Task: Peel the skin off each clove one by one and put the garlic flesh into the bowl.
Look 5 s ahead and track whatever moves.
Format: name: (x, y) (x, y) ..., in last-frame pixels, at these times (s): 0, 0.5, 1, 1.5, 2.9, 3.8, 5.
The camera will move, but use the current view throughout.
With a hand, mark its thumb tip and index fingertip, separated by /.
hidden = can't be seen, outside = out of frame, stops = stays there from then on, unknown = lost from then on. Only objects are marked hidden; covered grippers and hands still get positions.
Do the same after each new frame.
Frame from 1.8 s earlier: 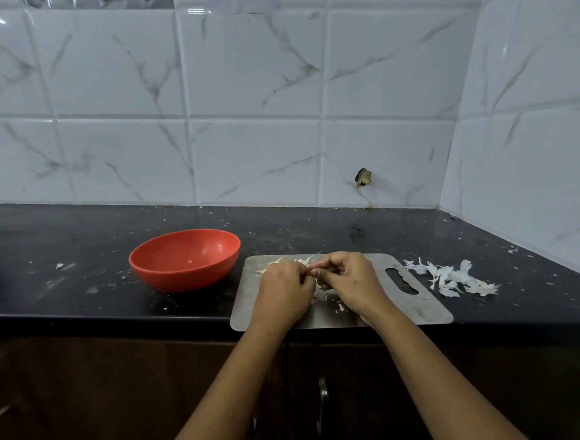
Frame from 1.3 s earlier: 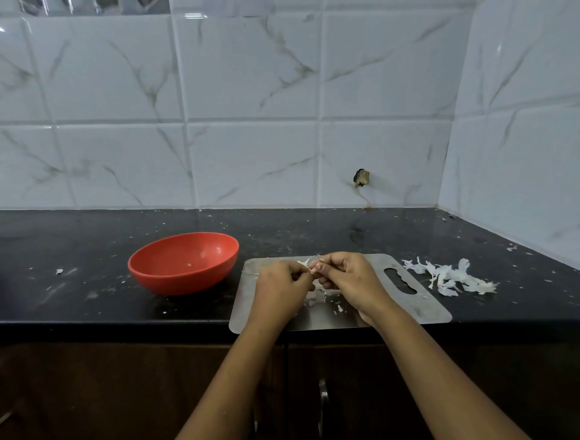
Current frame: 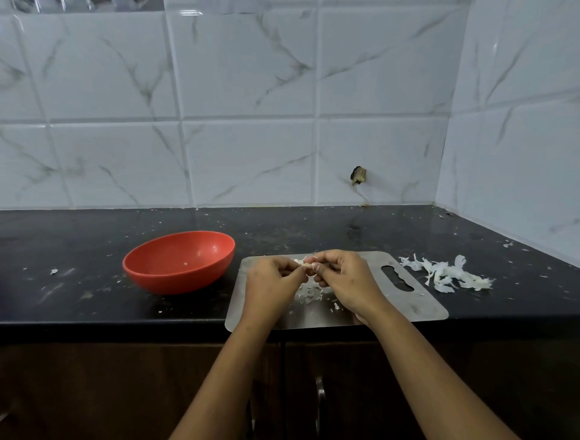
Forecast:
left hand: (305, 265)/(309, 271) (299, 272)/(307, 277) (303, 269)/(304, 279) (303, 278)/(306, 285) (299, 264)/(303, 260) (303, 259)/(303, 277) (301, 255)/(306, 278)
right hand: (314, 264)/(304, 260) (314, 263)/(302, 264) (313, 260)/(301, 267) (320, 256)/(311, 257) (309, 265)/(306, 268) (313, 265)/(311, 272) (314, 264)/(309, 265)

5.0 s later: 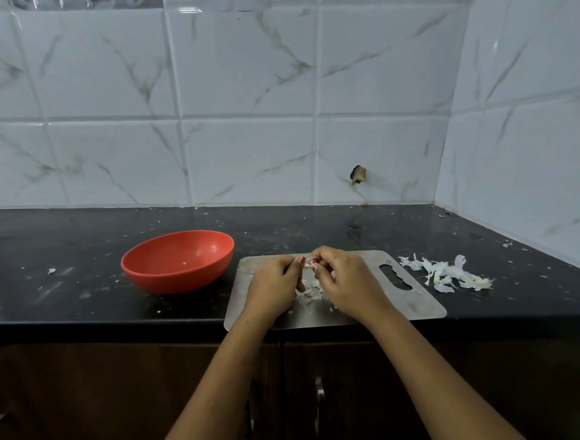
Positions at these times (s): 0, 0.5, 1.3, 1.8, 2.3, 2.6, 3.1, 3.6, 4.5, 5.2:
small garlic clove: (308, 262) (313, 259) (305, 258) (297, 265) (304, 268) (307, 270) stops
left hand: (300, 255)/(305, 278) (307, 257)/(308, 280) (297, 258)/(307, 265) (297, 266)/(299, 262) (299, 268)/(307, 265) (304, 270)/(309, 268) (306, 275)/(309, 264) (306, 267)/(310, 258) (303, 277)/(307, 263) (306, 275)/(309, 264)
right hand: (314, 264)/(309, 265) (320, 256)/(315, 259) (332, 252)/(324, 254) (311, 277)/(315, 276) (305, 274)/(306, 263) (308, 273)/(307, 264) (306, 276)/(312, 266) (307, 273)/(308, 255) (309, 279)/(305, 264) (308, 279)/(311, 264)

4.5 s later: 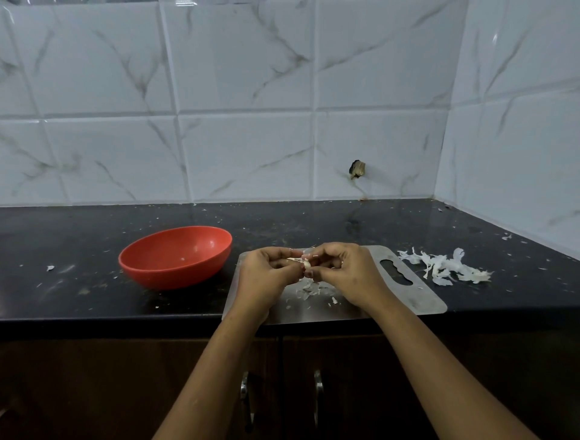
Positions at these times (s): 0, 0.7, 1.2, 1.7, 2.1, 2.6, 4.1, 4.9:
small garlic clove: (306, 263) (309, 263) (308, 264) (309, 256) (306, 258) (306, 259) (291, 255) (294, 257)
left hand: (301, 272)/(305, 258) (304, 269)/(307, 258) (301, 274)/(306, 259) (305, 259)/(310, 250) (305, 261)/(306, 257) (305, 261)/(307, 257) (292, 255)/(296, 254) (295, 257)/(292, 256)
right hand: (307, 274)/(303, 258) (306, 273)/(309, 258) (305, 275)/(305, 261) (313, 261)/(310, 248) (311, 262)/(311, 259) (309, 260)/(306, 252) (320, 255)/(305, 257) (333, 264)/(312, 265)

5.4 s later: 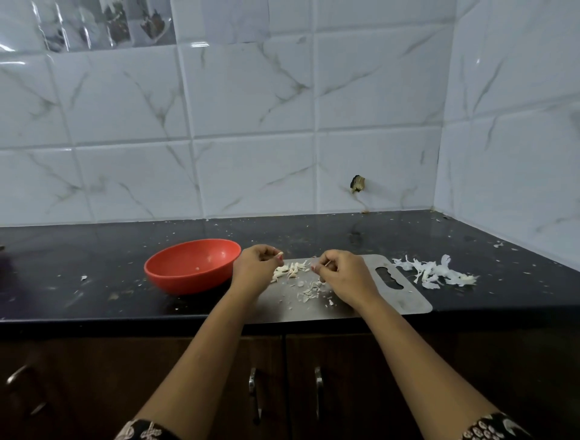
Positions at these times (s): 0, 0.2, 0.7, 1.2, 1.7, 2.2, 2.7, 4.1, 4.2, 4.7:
small garlic clove: (279, 255) (259, 247) (242, 255) (226, 263) (210, 271) (210, 271) (210, 271) hidden hidden hidden
left hand: (281, 254)/(283, 255) (259, 244)/(259, 246) (224, 255)/(211, 254) (235, 230)/(236, 230) (288, 273)/(295, 263) (288, 271)/(301, 264) (304, 281)/(305, 280) (296, 271)/(307, 270) stops
right hand: (311, 263)/(316, 272) (324, 263)/(309, 265) (280, 267)/(270, 267) (274, 269)/(272, 268) (309, 253)/(302, 258) (311, 268)/(304, 267) (315, 260)/(313, 263) (315, 269)/(312, 274) stops

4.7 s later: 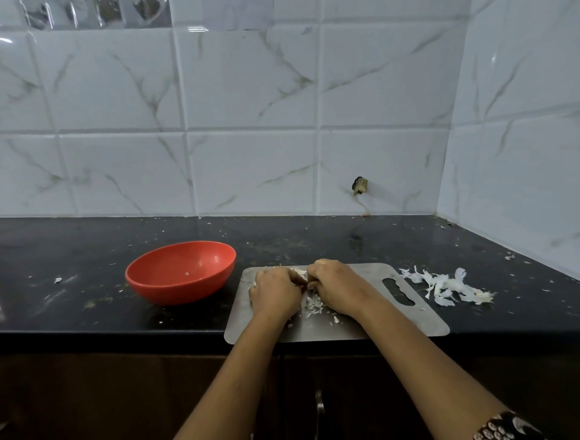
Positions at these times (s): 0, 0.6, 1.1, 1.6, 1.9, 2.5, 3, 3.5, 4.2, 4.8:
small garlic clove: (305, 283) (304, 275) (304, 272) (306, 269) (307, 267) (309, 263) (306, 264) (306, 269) (305, 266) (304, 272)
left hand: (300, 282)/(307, 279) (304, 273)/(304, 278) (307, 267)/(305, 275) (302, 286)/(305, 289) (302, 286)/(304, 282) (307, 264)/(312, 263) (309, 261)/(316, 261) (306, 265)/(311, 271) (305, 266)/(308, 267) (303, 266)/(302, 276)
right hand: (314, 280)/(310, 286) (308, 271)/(308, 282) (307, 271)/(306, 278) (307, 271)/(302, 284) (307, 271)/(303, 278) (313, 257)/(305, 262) (311, 260)/(304, 260) (308, 264)/(301, 267) (307, 266)/(300, 263) (306, 269)/(299, 268)

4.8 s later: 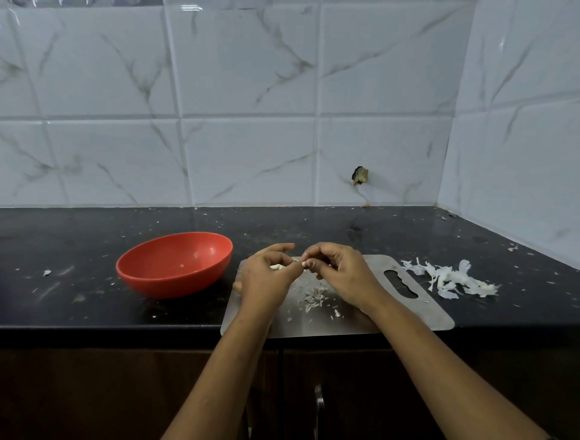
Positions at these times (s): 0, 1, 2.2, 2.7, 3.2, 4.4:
left hand: (303, 258)/(302, 268) (309, 263)/(314, 267) (304, 259)/(309, 259) (299, 263)/(297, 258) (300, 263)/(297, 260) (307, 256)/(308, 251)
right hand: (306, 261)/(299, 260) (311, 255)/(305, 251) (308, 261)/(309, 260) (306, 273)/(310, 270) (311, 264)/(306, 264) (313, 257)/(307, 261)

